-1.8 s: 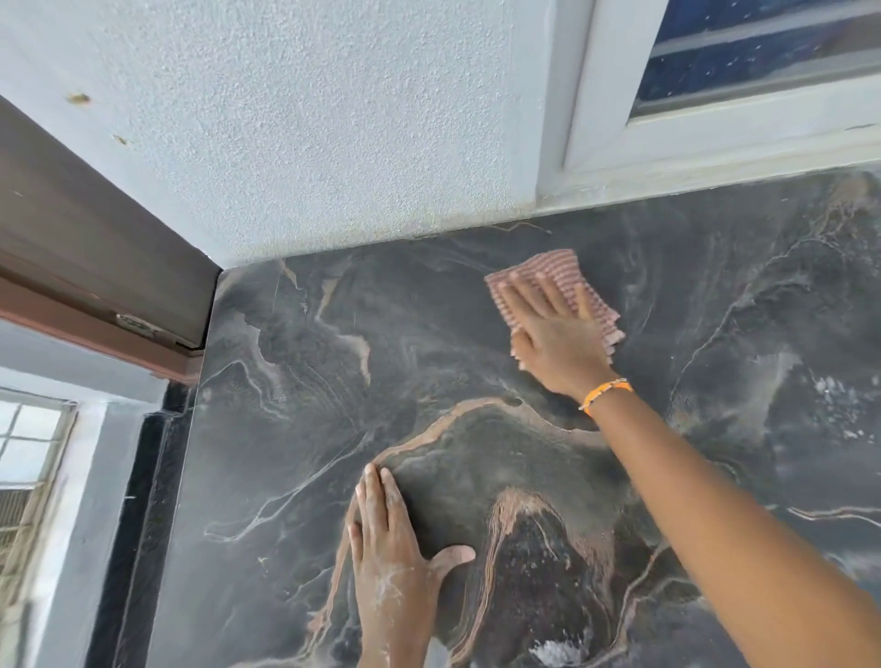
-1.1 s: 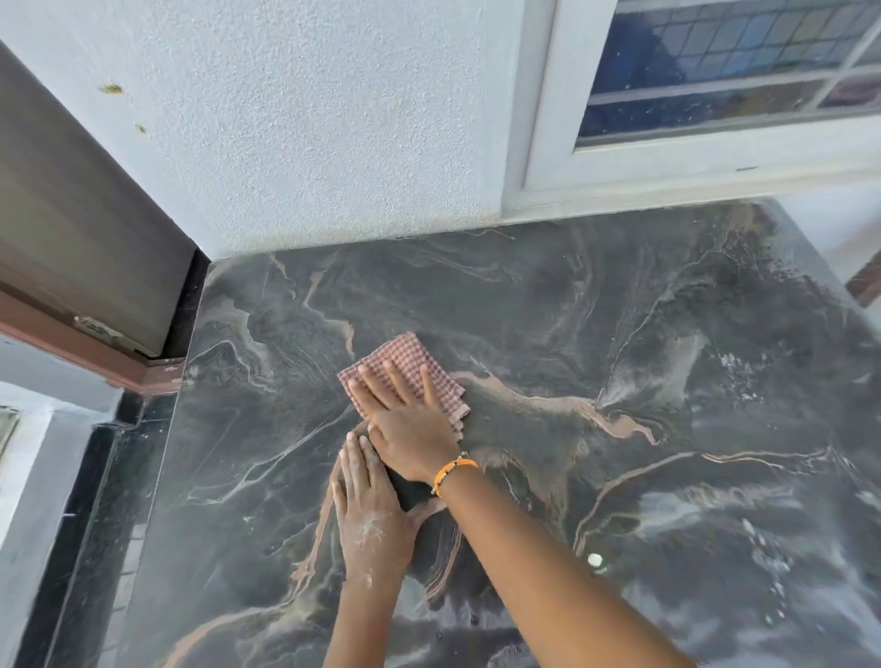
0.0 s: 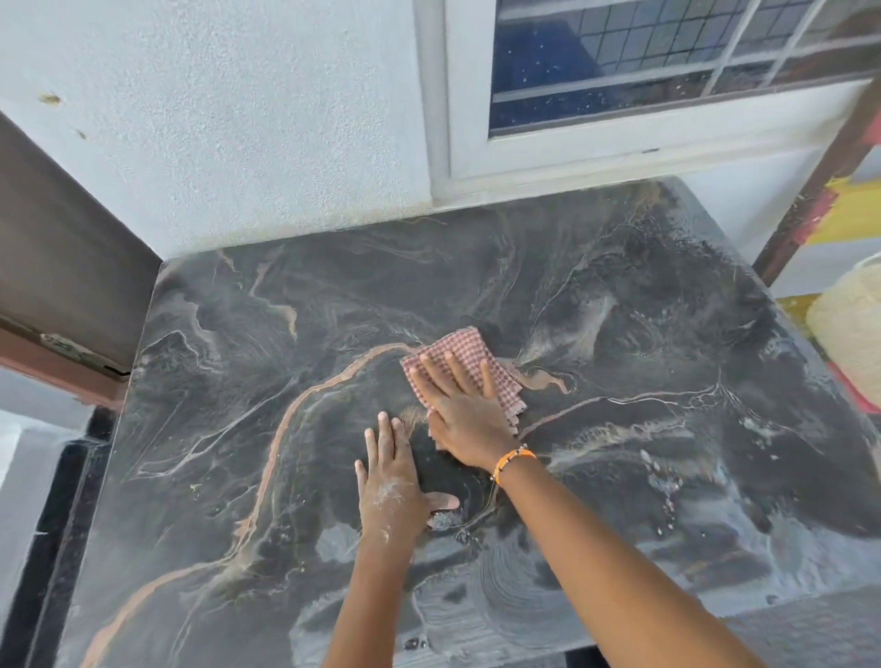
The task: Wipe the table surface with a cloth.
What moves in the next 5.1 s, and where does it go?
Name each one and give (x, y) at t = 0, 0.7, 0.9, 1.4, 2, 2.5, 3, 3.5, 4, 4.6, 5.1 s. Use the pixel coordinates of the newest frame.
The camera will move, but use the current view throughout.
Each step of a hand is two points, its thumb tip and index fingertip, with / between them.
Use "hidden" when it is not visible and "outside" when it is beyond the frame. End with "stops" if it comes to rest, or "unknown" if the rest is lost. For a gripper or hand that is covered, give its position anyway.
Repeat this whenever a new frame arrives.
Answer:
red checkered cloth: (461, 375) (788, 345) (689, 347) (691, 256) (560, 271) (711, 231) (555, 218) (693, 205) (665, 290) (529, 359) (787, 346)
left hand: (458, 490)/(388, 414) (636, 408)/(553, 348) (654, 404)/(553, 347) (637, 371)/(556, 320) (629, 375)/(551, 316) (627, 338)/(556, 289) (622, 349)/(555, 291) (628, 340)/(558, 291) (631, 344)/(546, 306) (626, 446)/(490, 414) (646, 450)/(506, 404)
right hand: (430, 408)/(415, 364) (745, 352)/(746, 316) (646, 362)/(642, 319) (657, 273)/(653, 238) (544, 292)/(517, 269) (682, 237)/(684, 208) (531, 232)/(513, 211) (669, 205)/(668, 181) (631, 304)/(629, 265) (513, 395)/(485, 360) (745, 356)/(743, 316)

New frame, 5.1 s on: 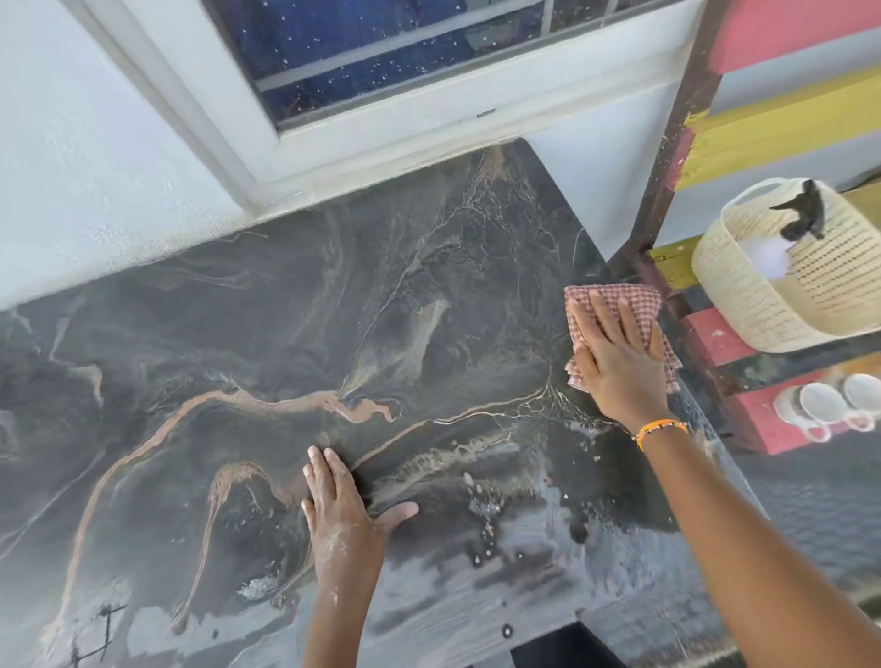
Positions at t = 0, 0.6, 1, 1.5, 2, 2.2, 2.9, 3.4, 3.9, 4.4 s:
red checkered cloth: (618, 331) (372, 434) (172, 511) (285, 559) (47, 567) outside (21, 624) outside outside outside
left hand: (422, 502)/(324, 445) (283, 613)/(188, 559) outside outside outside outside outside outside outside outside
right hand: (580, 346)/(577, 301) (326, 460)/(326, 408) (157, 561)/(115, 534) (249, 592)/(243, 530) (1, 620)/outside outside outside outside outside outside

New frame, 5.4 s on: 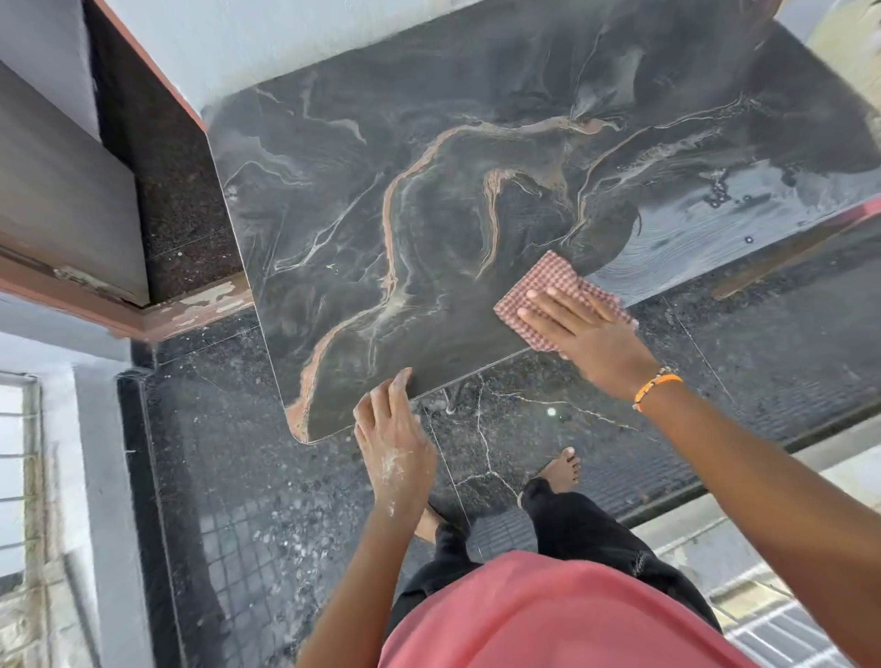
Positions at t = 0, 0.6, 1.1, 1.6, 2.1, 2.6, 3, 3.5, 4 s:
red checkered cloth: (559, 303) (540, 303) (733, 197) (645, 273) (669, 261) (849, 186) (706, 224) (741, 132) (751, 155)
left hand: (400, 429)/(402, 374) (515, 387)/(477, 328) (577, 347)/(562, 297) (563, 331)/(557, 304) (612, 340)/(589, 285) (657, 303)/(651, 239) (729, 275)/(665, 211) (693, 277)/(643, 185) (699, 282)/(641, 176)
right hand: (590, 338)/(528, 305) (512, 351)/(500, 303) (706, 213)/(704, 175) (611, 321)/(615, 259) (660, 312)/(638, 264) (837, 220)/(825, 176) (678, 254)/(658, 220) (709, 152)/(699, 119) (708, 170)/(709, 133)

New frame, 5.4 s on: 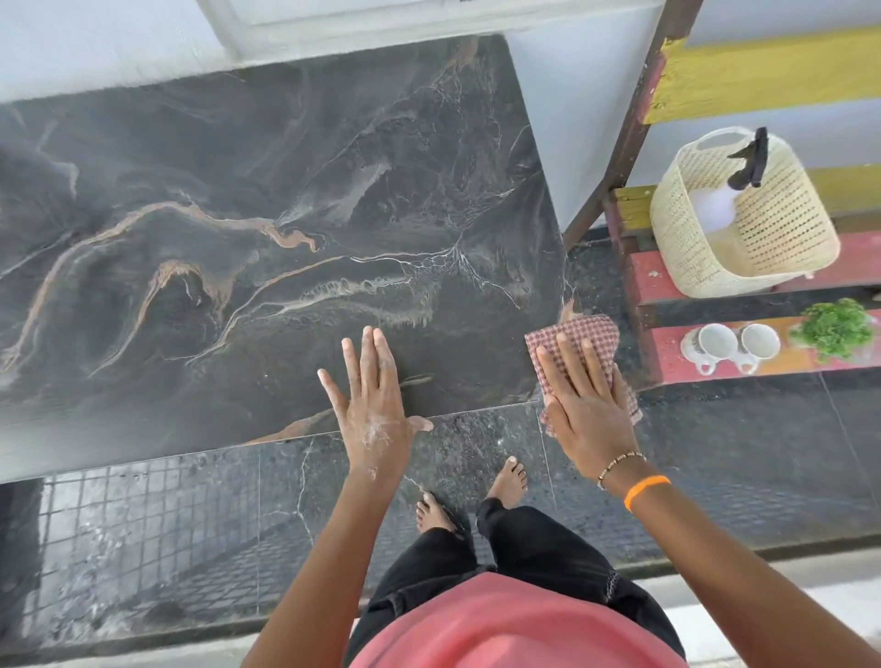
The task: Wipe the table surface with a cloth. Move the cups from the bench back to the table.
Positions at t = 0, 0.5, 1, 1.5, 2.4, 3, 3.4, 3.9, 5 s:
red checkered cloth: (581, 368) (386, 347) (500, 370) (394, 391) (461, 382) (677, 344) (614, 356) (736, 298) (755, 237)
left hand: (424, 415)/(372, 334) (324, 480)/(254, 428) (331, 490)/(267, 448) (316, 516)/(253, 486) (435, 477)/(382, 426) (553, 444)/(503, 396) (634, 376)/(619, 337) (771, 277)/(764, 278) (770, 220)/(733, 217)
right hand: (555, 399)/(547, 351) (347, 389)/(327, 347) (515, 417)/(451, 383) (371, 421)/(337, 388) (486, 418)/(432, 403) (697, 340)/(686, 307) (638, 347)/(621, 327) (794, 268)/(792, 221) (807, 225)/(790, 221)

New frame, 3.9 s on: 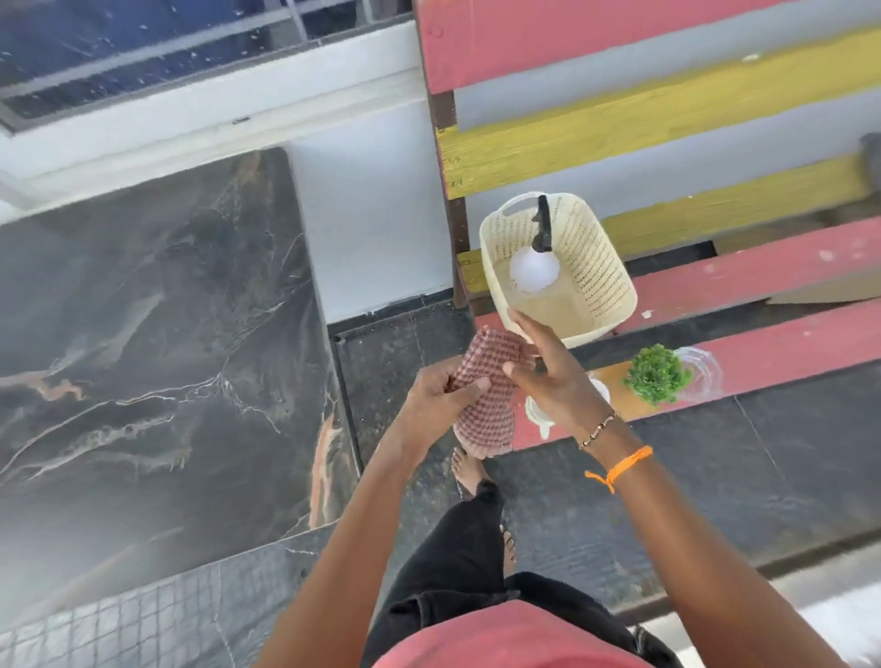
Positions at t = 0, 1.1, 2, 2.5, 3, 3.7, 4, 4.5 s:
red checkered cloth: (486, 391) (561, 294) (554, 314) stops
white ceramic cup: (540, 412) (540, 412) (540, 412) (549, 401) (511, 378) (11, 623) outside outside
white ceramic cup: (595, 394) (595, 394) (595, 394) (594, 401) (561, 369) (96, 532) outside outside
left hand: (485, 379)/(490, 375) (549, 287)/(531, 282) (540, 412)/(536, 406) (551, 408)/(562, 412) (518, 388)/(534, 407) (14, 651)/outside outside outside
right hand: (503, 368)/(502, 316) (592, 284)/(581, 280) (621, 420)/(610, 410) (591, 407)/(603, 415) (561, 386)/(576, 404) (109, 562)/(109, 584) outside outside

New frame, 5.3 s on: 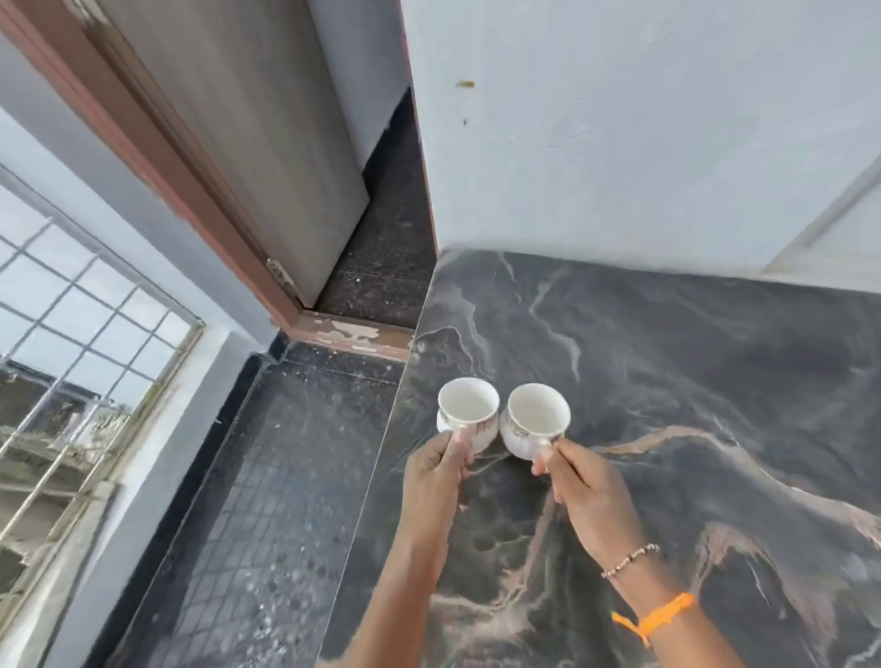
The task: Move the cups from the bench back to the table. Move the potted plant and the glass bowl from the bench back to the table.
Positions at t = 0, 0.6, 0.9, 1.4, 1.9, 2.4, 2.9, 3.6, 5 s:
white ceramic cup: (468, 413) (459, 274) (465, 261) (467, 266) (467, 266) hidden hidden hidden hidden
white ceramic cup: (535, 419) (509, 282) (515, 268) (515, 270) (515, 270) hidden hidden hidden hidden
left hand: (468, 426)/(461, 469) (454, 292)/(455, 312) (459, 280)/(460, 300) (487, 355)/(489, 359) outside unknown
right hand: (546, 446)/(538, 479) (507, 305)/(493, 317) (517, 289)/(503, 300) (535, 342)/(521, 347) outside unknown

